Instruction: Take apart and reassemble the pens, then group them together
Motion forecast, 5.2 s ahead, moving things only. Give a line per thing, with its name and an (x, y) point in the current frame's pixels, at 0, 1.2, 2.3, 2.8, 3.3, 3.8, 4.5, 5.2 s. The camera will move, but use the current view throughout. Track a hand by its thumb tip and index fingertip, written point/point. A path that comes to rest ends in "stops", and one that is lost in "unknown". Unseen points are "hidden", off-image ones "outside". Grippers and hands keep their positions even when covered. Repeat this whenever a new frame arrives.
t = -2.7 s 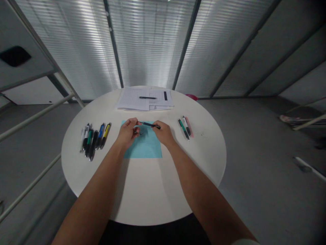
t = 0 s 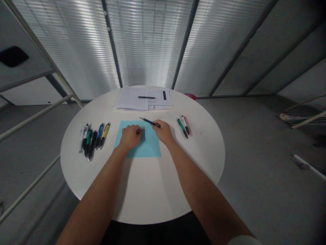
left hand: (142, 134)/(143, 133) (135, 119)/(133, 121) (136, 120)/(135, 122) (134, 121)/(133, 122) (137, 120)/(136, 121) (135, 119)/(133, 121) (138, 122)/(137, 122) (140, 121)/(138, 121)

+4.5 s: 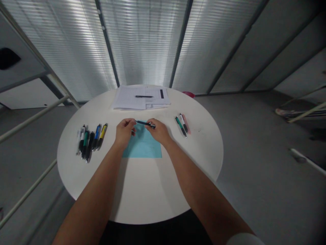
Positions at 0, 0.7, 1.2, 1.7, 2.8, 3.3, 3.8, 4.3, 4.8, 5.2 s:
left hand: (136, 121)/(135, 121) (137, 120)/(136, 120) (139, 122)/(138, 120) (139, 123)/(139, 121) (140, 124)/(140, 123) (141, 125)/(142, 123) (142, 125)/(142, 123) (142, 125)/(142, 123) (140, 124)/(140, 122) (139, 122)/(139, 121)

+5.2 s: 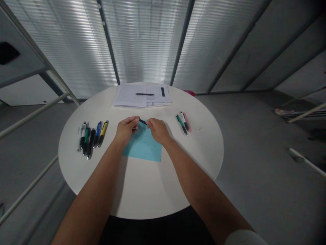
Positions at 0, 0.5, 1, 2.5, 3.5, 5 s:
black pen: (145, 122) (144, 122) (145, 119) (165, 124) (161, 121) (162, 121)
left hand: (140, 120)/(140, 119) (137, 118)/(137, 117) (134, 116)/(133, 116) (133, 127)/(136, 126) (131, 125)/(131, 125) (130, 125)/(131, 126)
right hand: (147, 122)/(146, 126) (145, 124)/(145, 125) (147, 120)/(151, 118) (174, 112)/(170, 116) (154, 121)/(152, 127) (160, 116)/(163, 109)

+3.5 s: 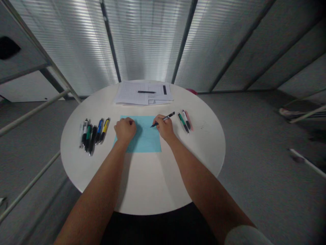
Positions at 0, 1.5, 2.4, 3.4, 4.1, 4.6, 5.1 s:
black pen: (163, 119) (165, 118) (170, 114) (180, 121) stops
yellow pen with black grip: (105, 130) (105, 130) (105, 130) (105, 130) (106, 131) (110, 133) (139, 122)
left hand: (132, 123)/(133, 123) (132, 123)/(133, 123) (132, 123)/(133, 123) (133, 123)/(134, 123) (124, 123)/(121, 119) (120, 124)/(121, 120) (142, 122)/(146, 119)
right hand: (156, 119)/(154, 124) (162, 114)/(165, 107) (168, 120)/(164, 110) (156, 124)/(149, 124) (156, 124)/(151, 125) (155, 124)/(151, 126) (152, 120)/(150, 117)

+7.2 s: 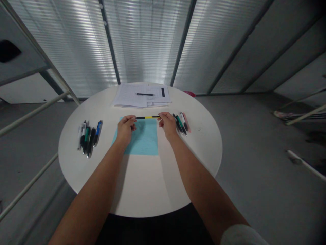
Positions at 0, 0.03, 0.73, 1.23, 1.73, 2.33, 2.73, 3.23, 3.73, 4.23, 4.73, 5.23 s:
right hand: (160, 114)/(160, 115) (160, 114)/(160, 115) (158, 114)/(158, 115) (157, 118)/(157, 115) (157, 114)/(156, 118) (156, 115)/(156, 118) (155, 116)/(156, 115) (154, 117)/(154, 115) (155, 115)/(152, 118) (155, 115)/(154, 117) stops

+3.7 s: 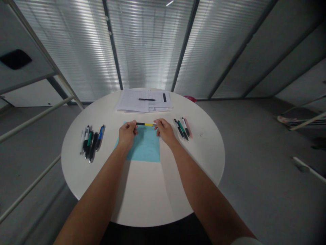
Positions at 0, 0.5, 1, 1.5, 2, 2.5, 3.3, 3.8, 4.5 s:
yellow pen with black grip: (148, 125) (147, 124) (147, 123) (148, 124) (148, 124) (148, 123) (151, 123) (154, 122) (160, 120)
right hand: (157, 120)/(154, 123) (157, 120)/(156, 123) (158, 121)/(157, 122) (160, 120)/(157, 122) (158, 122)/(158, 122) (158, 122)/(157, 122) (160, 122)/(160, 120) (162, 118)/(161, 120) (167, 118)/(168, 118)

